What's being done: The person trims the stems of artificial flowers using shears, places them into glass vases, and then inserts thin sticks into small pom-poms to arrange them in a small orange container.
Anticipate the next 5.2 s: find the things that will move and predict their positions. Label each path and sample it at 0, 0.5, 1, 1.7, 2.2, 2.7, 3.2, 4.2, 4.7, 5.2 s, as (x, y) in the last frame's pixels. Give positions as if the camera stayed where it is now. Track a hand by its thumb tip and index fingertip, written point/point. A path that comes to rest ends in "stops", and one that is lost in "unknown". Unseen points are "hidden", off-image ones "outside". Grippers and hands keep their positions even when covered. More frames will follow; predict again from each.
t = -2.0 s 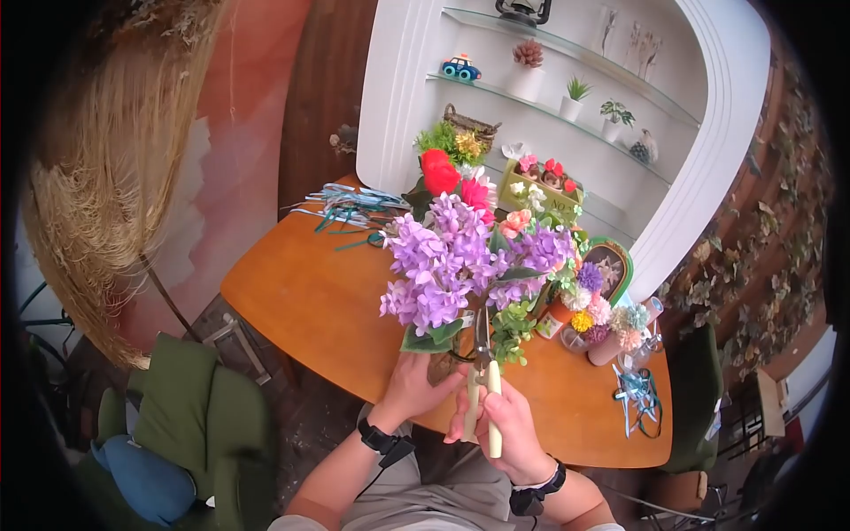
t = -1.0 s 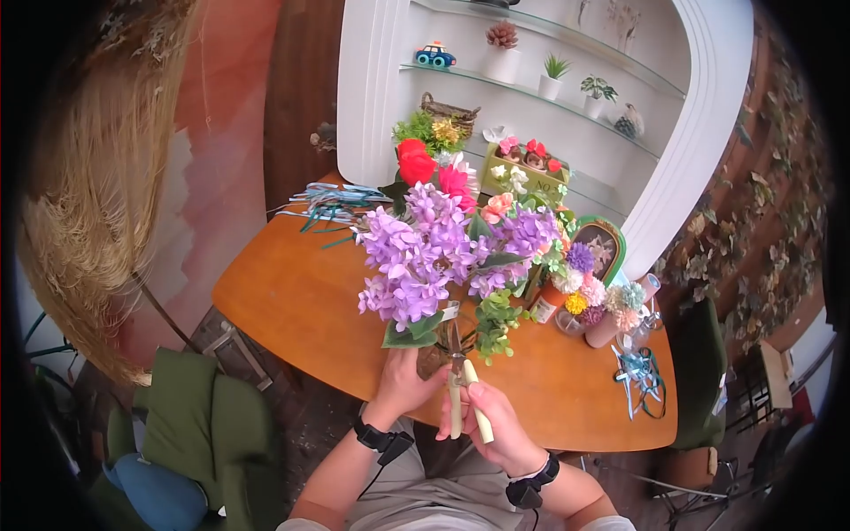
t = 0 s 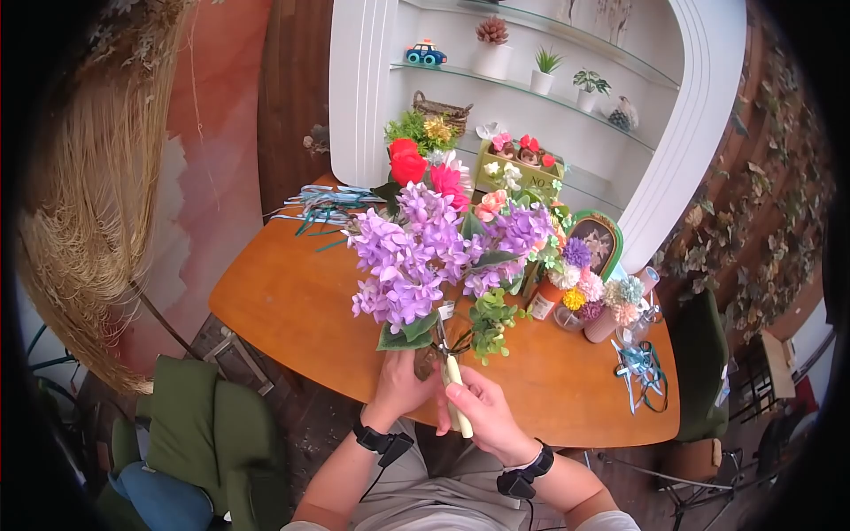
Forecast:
cream-handled pruning shears: (450, 368) (457, 367) (457, 371) (461, 377) (475, 384) (459, 377) (455, 372) (454, 382) stops
bunch of purple hydrangeas: (428, 252) (427, 253) (426, 254) (426, 255) (431, 253) (434, 255) (425, 253) (402, 246) (411, 246) (413, 246)
green berry sprig: (490, 324) (491, 323) (491, 325) (491, 325) (505, 312) (505, 319) (497, 322) (444, 318) (456, 321) (458, 320)
clear glass vase with dark neck band: (429, 360) (430, 359) (431, 360) (432, 360) (439, 355) (436, 357) (434, 358) (436, 365) (444, 365) (448, 368)
left hand: (440, 370)/(420, 329) (441, 368)/(425, 331) (442, 369)/(424, 331) (445, 370)/(423, 329) (446, 367)/(423, 333) (447, 371)/(426, 333) (443, 371)/(425, 331) (430, 368)/(407, 340) (445, 366)/(418, 336) (448, 367)/(424, 333)
right hand: (448, 386)/(433, 367) (465, 381)/(436, 367) (460, 391)/(436, 372) (472, 398)/(437, 377) (496, 408)/(447, 380) (475, 388)/(440, 376) (468, 382)/(433, 374) (457, 398)/(431, 378) (463, 395)/(444, 404) (471, 398)/(428, 382)

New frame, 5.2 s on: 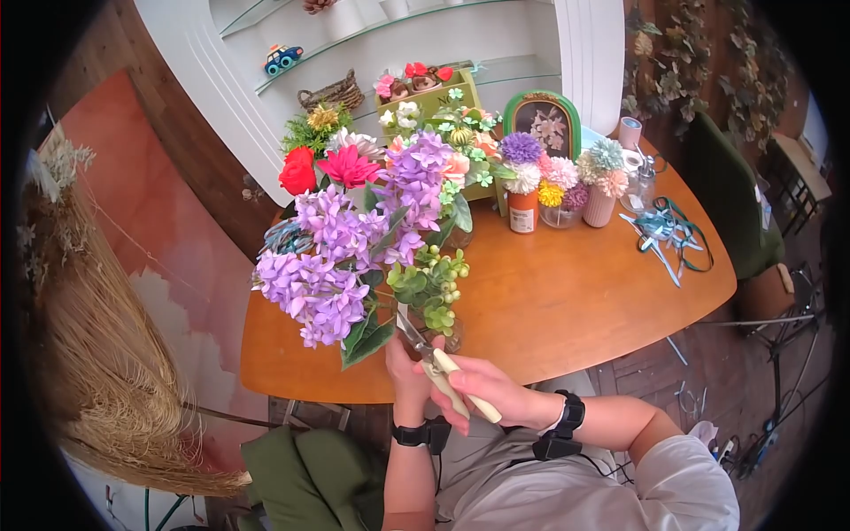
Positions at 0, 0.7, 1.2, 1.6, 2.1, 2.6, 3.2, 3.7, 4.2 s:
cream-handled pruning shears: (438, 364) (435, 366) (435, 367) (440, 365) (433, 355) (475, 395) (503, 398) (443, 349) (562, 309)
bunch of purple hydrangeas: (345, 243) (345, 243) (345, 243) (345, 244) (341, 246) (325, 271) (322, 268) (336, 250) (347, 245)
clear glass vase with dark neck band: (444, 337) (444, 337) (445, 337) (446, 336) (418, 335) (432, 323) (430, 323) (426, 333) (424, 337)
right hand: (450, 375)/(413, 370) (449, 382)/(414, 373) (448, 383)/(414, 371) (455, 379)/(417, 371) (439, 384)/(420, 358) (479, 431)/(455, 377) (502, 435)/(484, 375) (440, 384)/(429, 345) (570, 381)/(527, 287)

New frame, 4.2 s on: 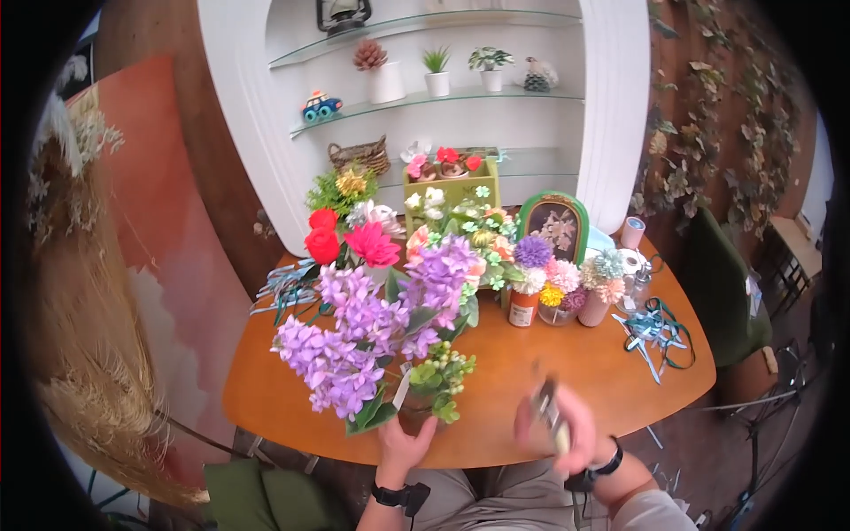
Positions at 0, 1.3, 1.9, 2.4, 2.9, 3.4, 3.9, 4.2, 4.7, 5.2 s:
cream-handled pruning shears: (551, 412) (523, 335) (490, 367) (484, 374) (489, 369) (487, 365) (496, 359) (497, 358) (382, 337) (356, 308)
bunch of purple hydrangeas: (365, 325) (280, 363) (235, 294) stops
green berry sprig: (441, 380) (350, 397) (284, 299) stops
clear glass vase with dark neck band: (416, 412) (367, 429) (305, 351) stops
left hand: (432, 419)/(403, 400) (376, 427)/(342, 415) (314, 345)/(284, 337) (342, 375)/(330, 370) (416, 327)/(415, 321) (416, 322)/(417, 323) (426, 322)/(424, 325) (426, 321)/(425, 323) (416, 327)/(416, 328) (418, 318)/(418, 319)
right hand: (550, 469)/(523, 390) (510, 366)/(528, 310) (499, 394)/(497, 344) (499, 399)/(493, 357) (499, 393)/(496, 352) (494, 391)/(492, 349) (497, 385)/(496, 345) (498, 383)/(498, 344) (389, 340)/(373, 346) (355, 293)/(345, 310)

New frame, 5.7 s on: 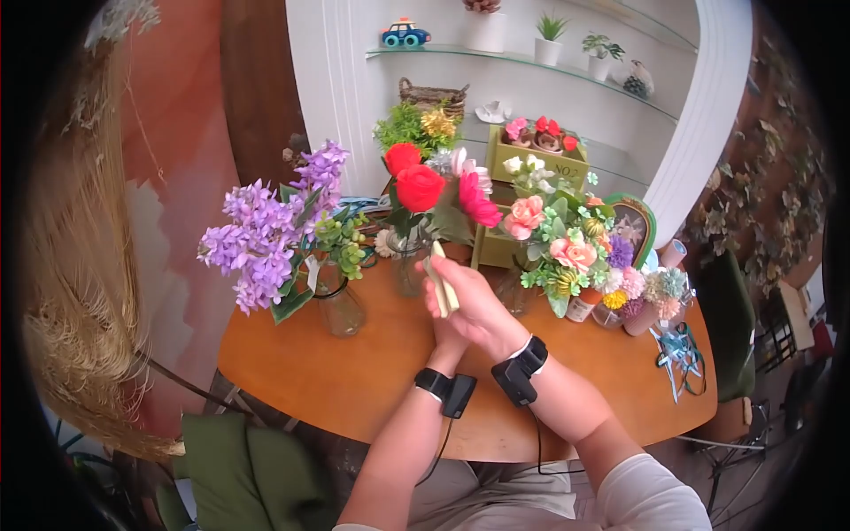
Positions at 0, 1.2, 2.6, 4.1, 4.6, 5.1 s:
cream-handled pruning shears: (440, 268) (703, 342) (694, 329) stops
peach flower bouquet: (563, 243) (563, 243) (563, 243) (555, 232) (532, 233) (544, 232)
white flower sprig with leaves: (529, 173) (529, 173) (529, 173) (500, 173) stops
clear glass vase: (515, 295) (515, 295) (515, 295) (513, 291) (499, 298) (498, 300)
left hand: (474, 291)/(473, 292) (470, 296)/(470, 299) (481, 297)/(477, 300) (530, 281)/(495, 269) (512, 286)/(486, 269) (346, 310)/(309, 302)
right hand: (438, 258)/(417, 269) (699, 353)/(714, 335) (564, 368)/(555, 358) stops

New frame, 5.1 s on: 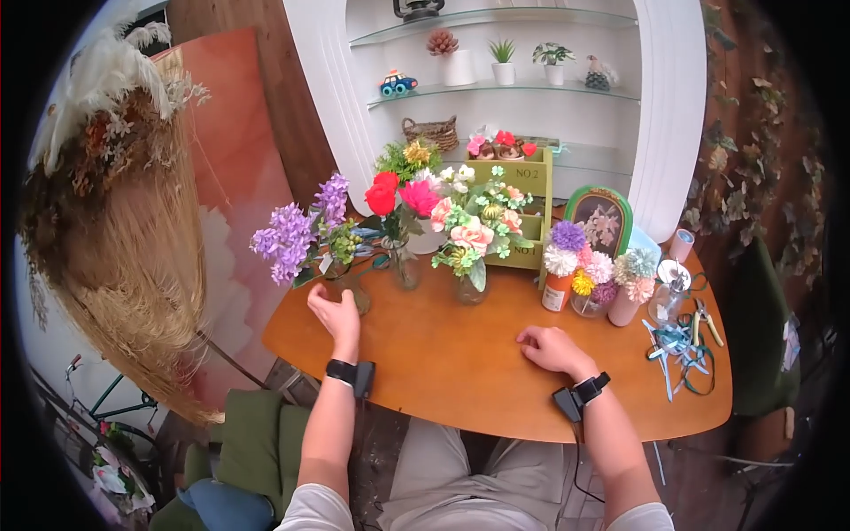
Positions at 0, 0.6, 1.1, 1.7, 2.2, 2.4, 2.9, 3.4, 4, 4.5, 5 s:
bunch of purple hydrangeas: (295, 232) (313, 262) (413, 290) (557, 291) (549, 296) (577, 304) (656, 361) (642, 368) (637, 366) (630, 389) (625, 381)
green berry sprig: (341, 243) (371, 250) (422, 252) (488, 255) (476, 262) (474, 265) (461, 263) (304, 230) (317, 282) stops
clear glass vase with dark neck band: (353, 292) (376, 310) (437, 330) (520, 354) (506, 361) (508, 356) (515, 339) (514, 336) (512, 336) (516, 334) (522, 307)
left hand: (348, 290)/(322, 283) (384, 304)/(366, 290) (446, 337)/(418, 309) (498, 350)/(494, 324) (498, 333)/(499, 316) (491, 299)/(487, 290) (477, 289)/(476, 281) (355, 257)/(359, 248) (328, 317)/(324, 313) (490, 347)/(494, 327) (545, 347)/(561, 327)
right hand: (527, 348)/(522, 340) (526, 349)/(522, 340) (525, 349)/(523, 340) (543, 324)/(544, 319) (522, 337)/(523, 315) (544, 330)/(533, 304) (531, 328)/(537, 301) (534, 320)/(536, 324) (535, 320)/(536, 325) (529, 326)/(532, 321) (521, 336)/(529, 312)

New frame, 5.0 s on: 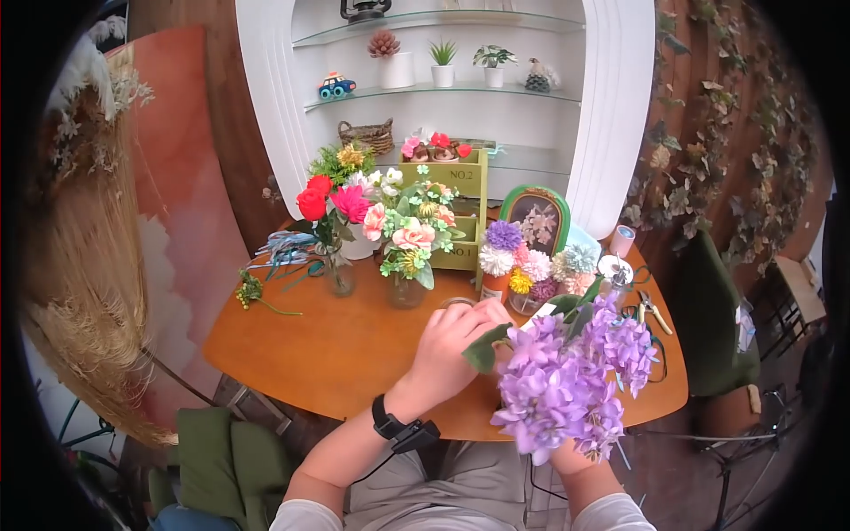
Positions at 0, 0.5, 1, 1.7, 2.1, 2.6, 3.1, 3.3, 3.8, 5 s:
bunch of purple hydrangeas: (571, 376) (226, 161) (255, 297) (248, 300) stops
clear glass vase with dark neck band: (458, 308) (448, 332) (449, 332) (446, 323) (454, 291) (464, 289) hidden hidden hidden hidden
peach flower bouquet: (413, 227) (413, 227) (413, 227) (413, 227) (411, 229) (413, 242) (449, 272) (464, 268) (455, 258) (449, 273)
white flower sprig with leaves: (382, 182) (382, 182) (382, 182) (382, 182) (379, 184) (380, 198) (389, 237) (391, 258) (391, 281) (318, 250)
clear glass vase: (405, 291) (405, 291) (405, 291) (405, 291) (408, 288) (408, 311) (437, 351) (442, 353) (439, 347) (446, 355)
left hand: (484, 347)/(499, 326) (324, 260)/(327, 257) (281, 322)/(277, 334) (345, 315)/(336, 310) (410, 277)/(385, 252) (416, 296)/(392, 271) (433, 338)/(431, 303) (439, 342)/(435, 323) (422, 321)/(425, 300) (360, 285)/(369, 274)
right hand: (460, 337)/(466, 313) (452, 342)/(458, 311) (454, 341)/(458, 311) (439, 358)/(441, 346) (447, 342)/(444, 317) (443, 336)/(452, 304) (435, 345)/(436, 320) (442, 343)/(446, 316) (440, 343)/(446, 315) (455, 333)/(454, 317)

